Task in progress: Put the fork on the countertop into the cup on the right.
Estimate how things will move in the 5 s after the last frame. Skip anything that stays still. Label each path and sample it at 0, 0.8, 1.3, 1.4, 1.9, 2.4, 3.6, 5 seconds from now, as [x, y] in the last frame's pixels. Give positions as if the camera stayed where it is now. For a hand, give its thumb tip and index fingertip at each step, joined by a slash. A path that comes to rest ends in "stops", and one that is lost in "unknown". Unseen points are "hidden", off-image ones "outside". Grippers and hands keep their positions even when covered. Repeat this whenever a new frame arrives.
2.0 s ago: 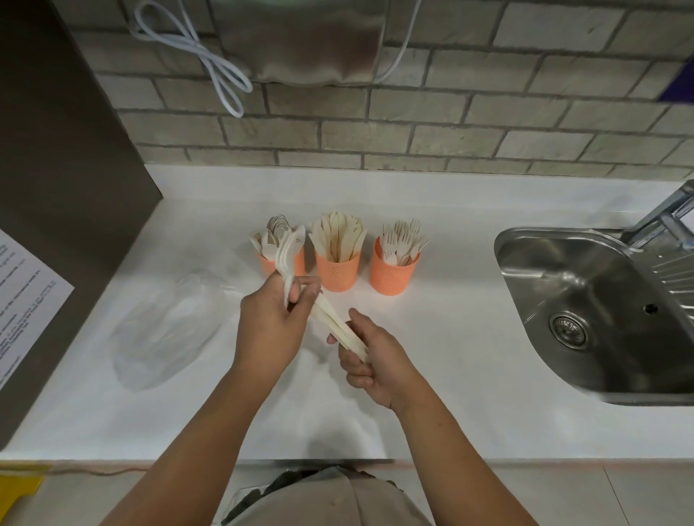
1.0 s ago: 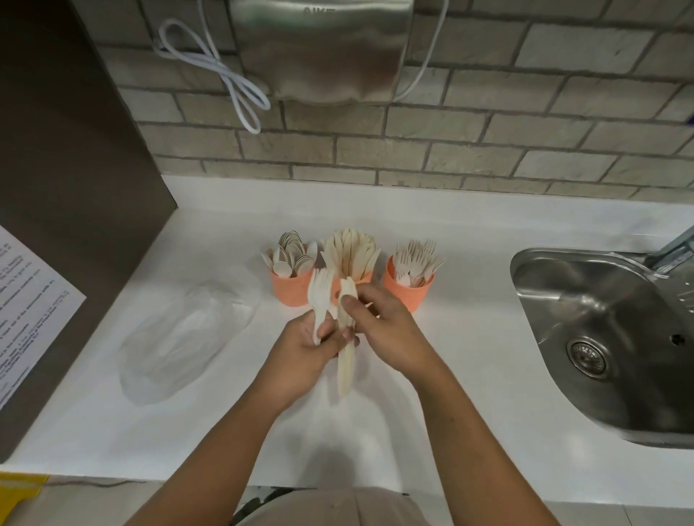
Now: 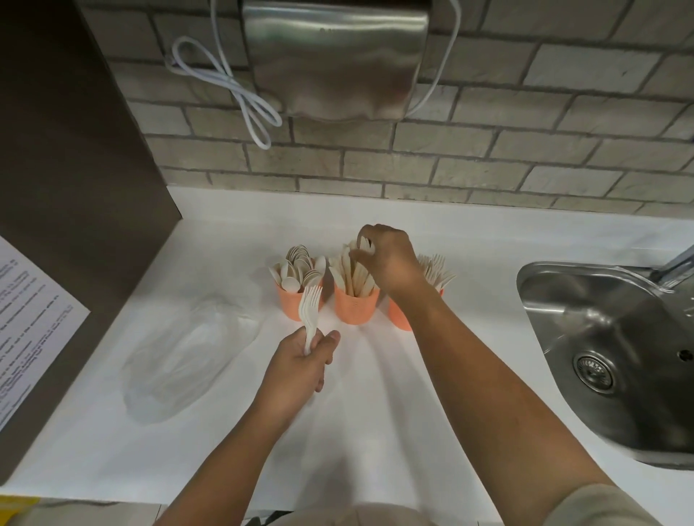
bunch of white plastic forks: [310, 314] [346, 331] [405, 307] [428, 283] [436, 253] [430, 271] [429, 283] hidden
left hand: [335, 332]/[320, 357] [338, 325]/[357, 341] [410, 299]/[390, 322] [423, 275]/[415, 286] [434, 244]/[428, 238] [418, 272]/[415, 254] [406, 287]/[430, 261] [366, 305]/[375, 293]
right hand: [354, 250]/[364, 248] [347, 306]/[340, 323] [410, 277]/[405, 291] [429, 253]/[420, 257] [451, 237]/[445, 221] [446, 269]/[439, 253] [440, 278]/[439, 262] [410, 306]/[465, 264]

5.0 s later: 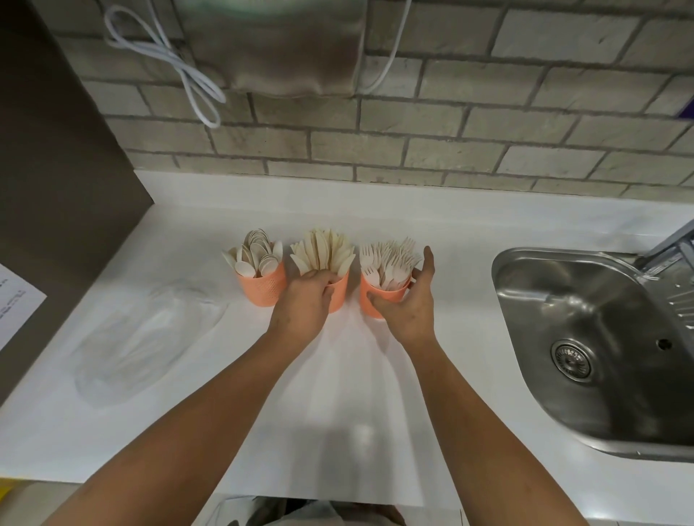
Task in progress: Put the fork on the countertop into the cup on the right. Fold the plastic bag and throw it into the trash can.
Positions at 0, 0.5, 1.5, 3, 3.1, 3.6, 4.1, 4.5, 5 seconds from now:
translucent plastic bag: [146, 339] [146, 339] [146, 339] [301, 386] [299, 390] [298, 405] [313, 401] [308, 389] [297, 404]
left hand: [324, 290]/[333, 278] [317, 292]/[320, 282] [102, 357]/[92, 336] [204, 387]/[205, 396] [206, 391]/[207, 400] [216, 403]/[211, 394] [212, 400]/[211, 413] [226, 389]/[227, 382] [235, 410]/[229, 395]
right hand: [368, 291]/[426, 249] [380, 303]/[426, 271] [154, 362]/[164, 338] [357, 401]/[366, 389] [350, 434]/[342, 414] [378, 403]/[383, 405] [398, 397]/[392, 425] [381, 405]/[379, 414] [361, 420]/[379, 449]

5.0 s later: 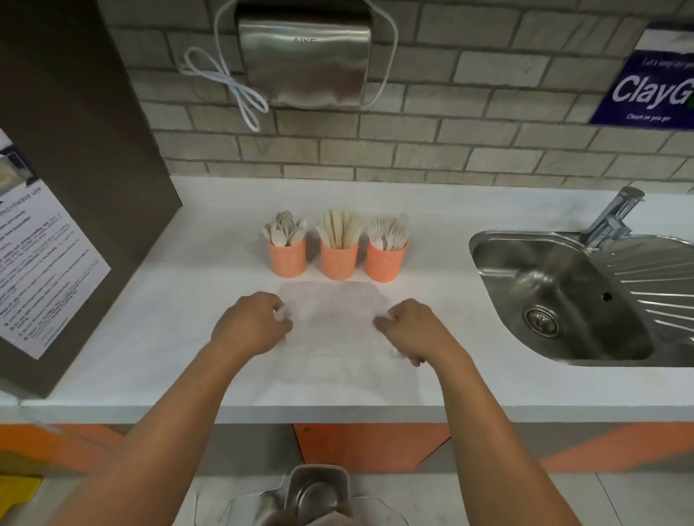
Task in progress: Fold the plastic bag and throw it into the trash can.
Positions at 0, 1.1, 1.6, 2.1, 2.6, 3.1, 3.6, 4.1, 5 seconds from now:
translucent plastic bag: [333, 322] [348, 285] [337, 333] [333, 329] [332, 302] [329, 314] [327, 316] [317, 310] [312, 322]
left hand: [289, 324]/[281, 318] [270, 253]/[274, 246] [297, 312]/[287, 319] [281, 343]/[280, 337] [279, 323]/[282, 319] [284, 296]/[279, 288] [307, 339]/[312, 312] [308, 306]/[306, 283] [319, 312]/[321, 285]
right hand: [384, 319]/[400, 334] [429, 262]/[423, 273] [389, 329]/[397, 341] [388, 362]/[399, 378] [384, 336]/[400, 359] [389, 317]/[399, 309] [351, 322]/[368, 305] [353, 301]/[358, 288] [322, 298]/[328, 279]

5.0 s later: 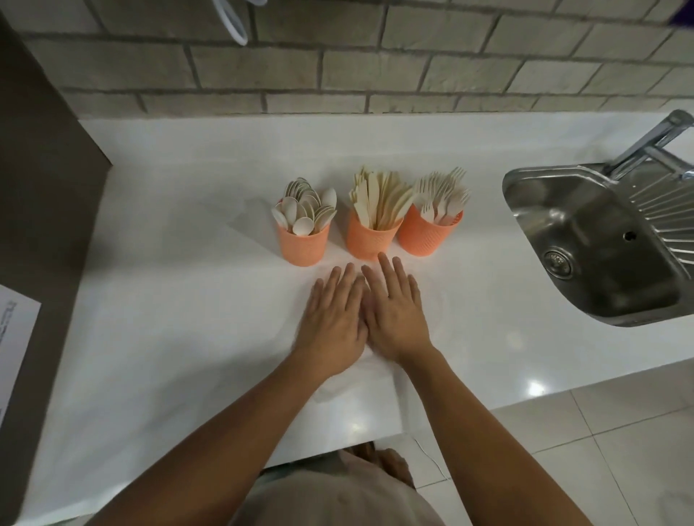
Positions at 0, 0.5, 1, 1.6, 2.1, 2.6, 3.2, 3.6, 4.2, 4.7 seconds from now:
translucent plastic bag: [363, 331] [379, 332] [388, 331] [380, 328] [391, 342] [396, 320] [395, 331] [388, 346] [391, 351] [403, 353]
left hand: [367, 316]/[360, 276] [368, 331]/[336, 287] [391, 321]/[370, 282] [333, 333]/[313, 329] [348, 331]/[345, 337] [316, 311]/[329, 307] [366, 321]/[351, 298] [385, 343]/[367, 308] [357, 344]/[329, 307] [392, 342]/[371, 334]
right hand: [368, 296]/[367, 268] [405, 306]/[417, 272] [398, 306]/[407, 270] [438, 316]/[435, 310] [442, 330]/[436, 333] [458, 302]/[446, 297] [435, 302]/[423, 273] [389, 340]/[392, 305] [418, 334]/[425, 298] [431, 307]/[428, 287]

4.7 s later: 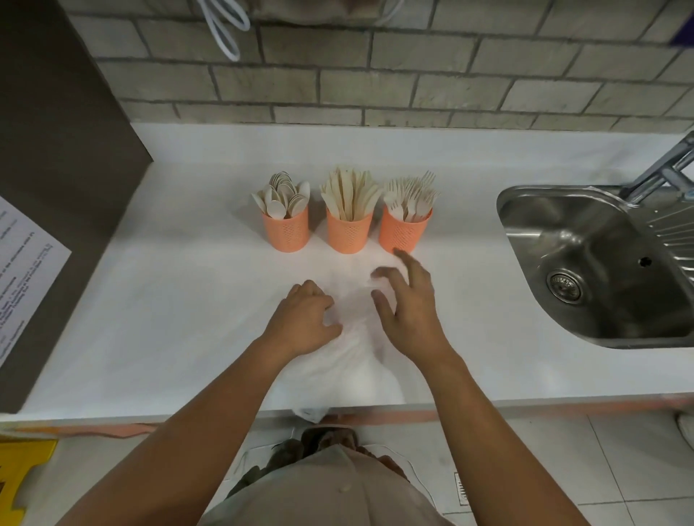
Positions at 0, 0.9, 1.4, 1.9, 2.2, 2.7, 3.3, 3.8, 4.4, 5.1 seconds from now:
translucent plastic bag: [349, 331] [342, 318] [345, 321] [355, 300] [362, 287] [373, 270] [369, 270] [375, 279] [382, 270] [389, 289]
left hand: [344, 322]/[329, 314] [329, 299]/[333, 286] [312, 285]/[334, 293] [352, 281]/[370, 268] [345, 268]/[361, 252] [365, 267]/[360, 246] [356, 268]/[363, 248] [359, 263]/[365, 277] [367, 265]/[367, 252] [359, 299]/[355, 290]
right hand: [379, 290]/[379, 272] [352, 314]/[339, 307] [358, 302]/[351, 302] [379, 271]/[360, 290] [399, 255]/[385, 276] [396, 250]/[389, 243] [381, 284]/[373, 261] [411, 289]/[389, 282] [417, 255]/[402, 275] [410, 282]/[404, 283]

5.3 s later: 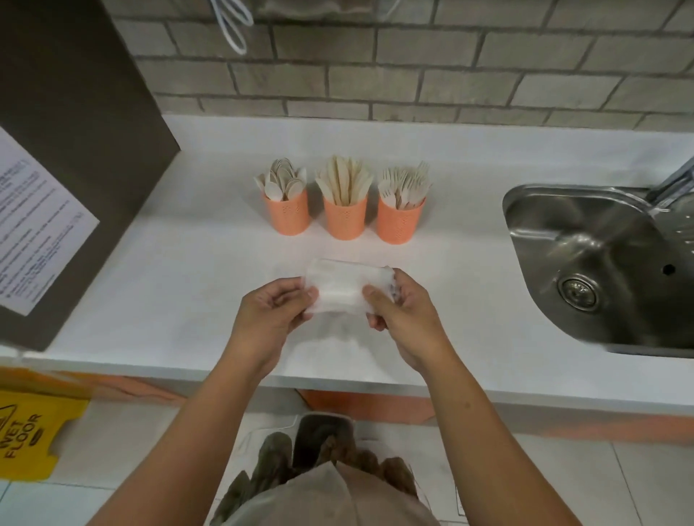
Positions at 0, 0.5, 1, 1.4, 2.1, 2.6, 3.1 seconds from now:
translucent plastic bag: [347, 285] [308, 377] [283, 483] [314, 503] [324, 463] [325, 449] [320, 459]
left hand: [313, 292]/[309, 282] [260, 383]/[268, 367] [238, 492]/[238, 475] [273, 515]/[267, 498] [295, 480]/[295, 468] [306, 460]/[304, 451] [308, 467]/[303, 449]
right hand: [367, 288]/[365, 279] [343, 384]/[337, 376] [316, 502]/[344, 460] [352, 524]/[353, 509] [349, 478]/[356, 464] [330, 465]/[343, 443] [322, 478]/[341, 447]

